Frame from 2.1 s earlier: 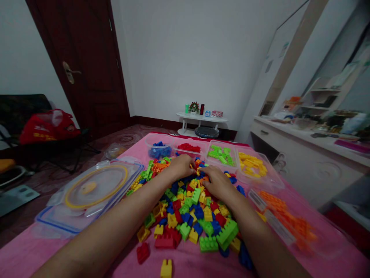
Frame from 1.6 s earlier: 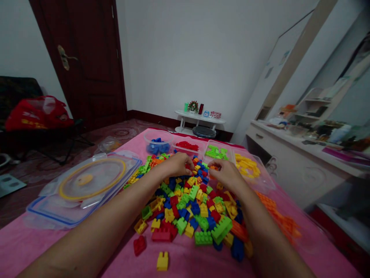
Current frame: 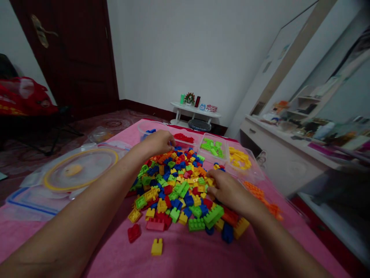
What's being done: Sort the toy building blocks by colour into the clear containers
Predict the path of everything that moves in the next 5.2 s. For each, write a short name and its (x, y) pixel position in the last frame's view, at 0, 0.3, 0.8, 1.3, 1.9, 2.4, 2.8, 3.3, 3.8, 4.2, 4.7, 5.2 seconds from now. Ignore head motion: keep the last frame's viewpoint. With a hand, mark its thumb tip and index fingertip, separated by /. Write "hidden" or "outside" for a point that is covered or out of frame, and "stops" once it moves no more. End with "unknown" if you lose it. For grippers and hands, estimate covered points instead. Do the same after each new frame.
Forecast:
bunch of orange blocks: hidden hidden hidden (197, 166) (186, 156) (192, 161) (195, 162) (261, 174) hidden hidden hidden hidden
bunch of orange blocks: hidden hidden hidden hidden hidden hidden hidden hidden hidden (189, 172) (198, 162) (199, 156)
left hand: (171, 148)/(174, 147) (169, 148)/(174, 147) (162, 157)/(169, 154) (159, 167)/(160, 157) (188, 145)/(186, 147) (198, 148)/(196, 146) (197, 142)/(197, 147) (183, 149)/(182, 150) (165, 150)/(171, 149) (167, 152)/(173, 148) (167, 162)/(173, 154) (178, 152)/(182, 148)
right hand: (210, 188)/(206, 177) (207, 174)/(204, 166) (204, 167)/(200, 161) (195, 168)/(197, 163) (195, 148)/(191, 153) (200, 148)/(195, 152) (198, 148)/(196, 149) (254, 177)/(257, 174) (180, 172)/(175, 155) (184, 176)/(184, 172) (193, 164)/(192, 162) (195, 159)/(193, 154)

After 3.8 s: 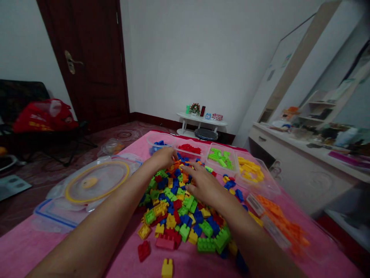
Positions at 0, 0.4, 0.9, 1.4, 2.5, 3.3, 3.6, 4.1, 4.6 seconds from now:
bunch of orange blocks: hidden (198, 185) (207, 174) (208, 169) (202, 174) (198, 181) (202, 175) (217, 172) (283, 177)
left hand: (173, 162)/(179, 161) (175, 164)/(181, 160) (176, 174)/(181, 166) (186, 164)/(190, 160) (206, 160)/(206, 155) (178, 168)/(181, 161) (192, 158)/(193, 149) (214, 163)/(217, 152) (204, 156)/(206, 153)
right hand: (189, 185)/(183, 168) (193, 190)/(193, 185) (201, 177)/(201, 175) (204, 171)/(202, 166) (206, 161)/(201, 161) (188, 184)/(188, 177) (192, 176)/(193, 175) (218, 159)/(214, 159) (279, 170)/(275, 168)

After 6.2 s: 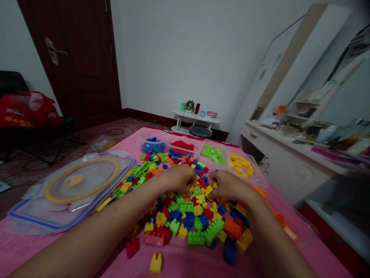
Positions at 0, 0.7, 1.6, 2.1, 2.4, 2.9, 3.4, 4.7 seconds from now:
bunch of yellow blocks: (214, 185) hidden (208, 185) (208, 176) (203, 163) (228, 152) hidden hidden
left hand: (188, 194)/(191, 188) (203, 159)/(202, 161) (180, 189)/(186, 181) (186, 177)/(188, 173) (195, 163)/(197, 155) (195, 165)/(198, 156) (190, 165)/(192, 163) (190, 156)/(195, 160)

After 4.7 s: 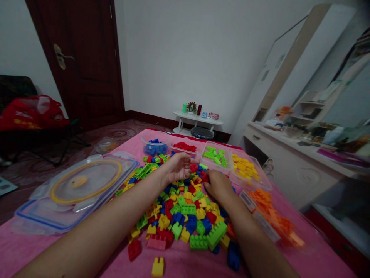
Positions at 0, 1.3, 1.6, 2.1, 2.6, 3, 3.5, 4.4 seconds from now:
bunch of red blocks: hidden (200, 191) (199, 171) (188, 169) (183, 144) hidden hidden hidden
pile of mixed colour blocks: (185, 204) (185, 204) (185, 204) (185, 204) (185, 204) (189, 197) (187, 192) (191, 192)
left hand: (192, 158)/(198, 162) (189, 187)/(191, 185) (196, 174)/(199, 169) (192, 159)/(198, 164) (184, 124)/(188, 132) (191, 138)/(192, 144) (186, 136)/(188, 137) (186, 132)/(189, 133)
right hand: (206, 182)/(207, 178) (199, 196)/(200, 194) (207, 172)/(206, 173) (205, 157)/(206, 152) (220, 152)/(218, 152) (153, 242)/(147, 222) (168, 203)/(169, 195) (122, 214)/(121, 206)

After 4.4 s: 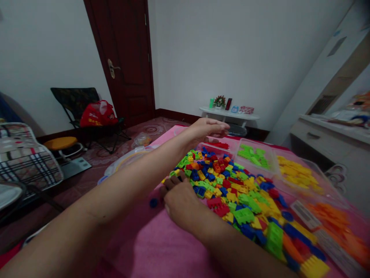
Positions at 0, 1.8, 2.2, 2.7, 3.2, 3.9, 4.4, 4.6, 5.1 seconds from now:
bunch of green blocks: hidden hidden hidden hidden (212, 161) (231, 164) (231, 162) (234, 166) (240, 179)
pile of mixed colour blocks: (228, 192) (221, 187) (220, 188) (227, 196) stops
left hand: (226, 127)/(230, 128) (191, 156)/(193, 152) (196, 156)/(203, 152) (209, 169)/(217, 169) (216, 148)/(221, 149) (225, 163)/(232, 152) (225, 162)/(234, 152) (231, 164)/(236, 155) (235, 164)/(235, 153)
right hand: (165, 199)/(163, 192) (220, 181)/(221, 172) (237, 176)/(233, 161) (237, 180)/(237, 170) (237, 198)/(223, 179) (236, 175)/(231, 163) (240, 172)/(235, 167) (236, 174)/(230, 161) (236, 183)/(232, 176)

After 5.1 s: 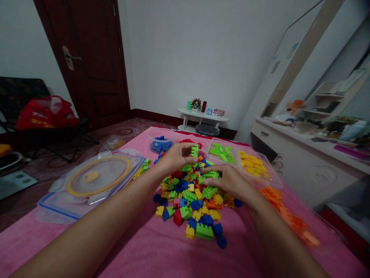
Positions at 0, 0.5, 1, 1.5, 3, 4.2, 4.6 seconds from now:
bunch of green blocks: (207, 175) (209, 162) (228, 140) hidden hidden hidden hidden
bunch of blue blocks: hidden hidden hidden hidden hidden (177, 151) (187, 164)
left hand: (201, 162)/(202, 151) (206, 156)/(203, 154) (187, 149)/(190, 148) (191, 164)/(192, 164) (191, 169)/(187, 173) (180, 142)/(186, 145) (189, 143)/(194, 157)
right hand: (204, 179)/(201, 173) (203, 166)/(202, 161) (223, 139)/(228, 138) (221, 161)/(220, 160) (200, 179)/(195, 170) (180, 193)/(174, 185) (193, 169)/(190, 160)

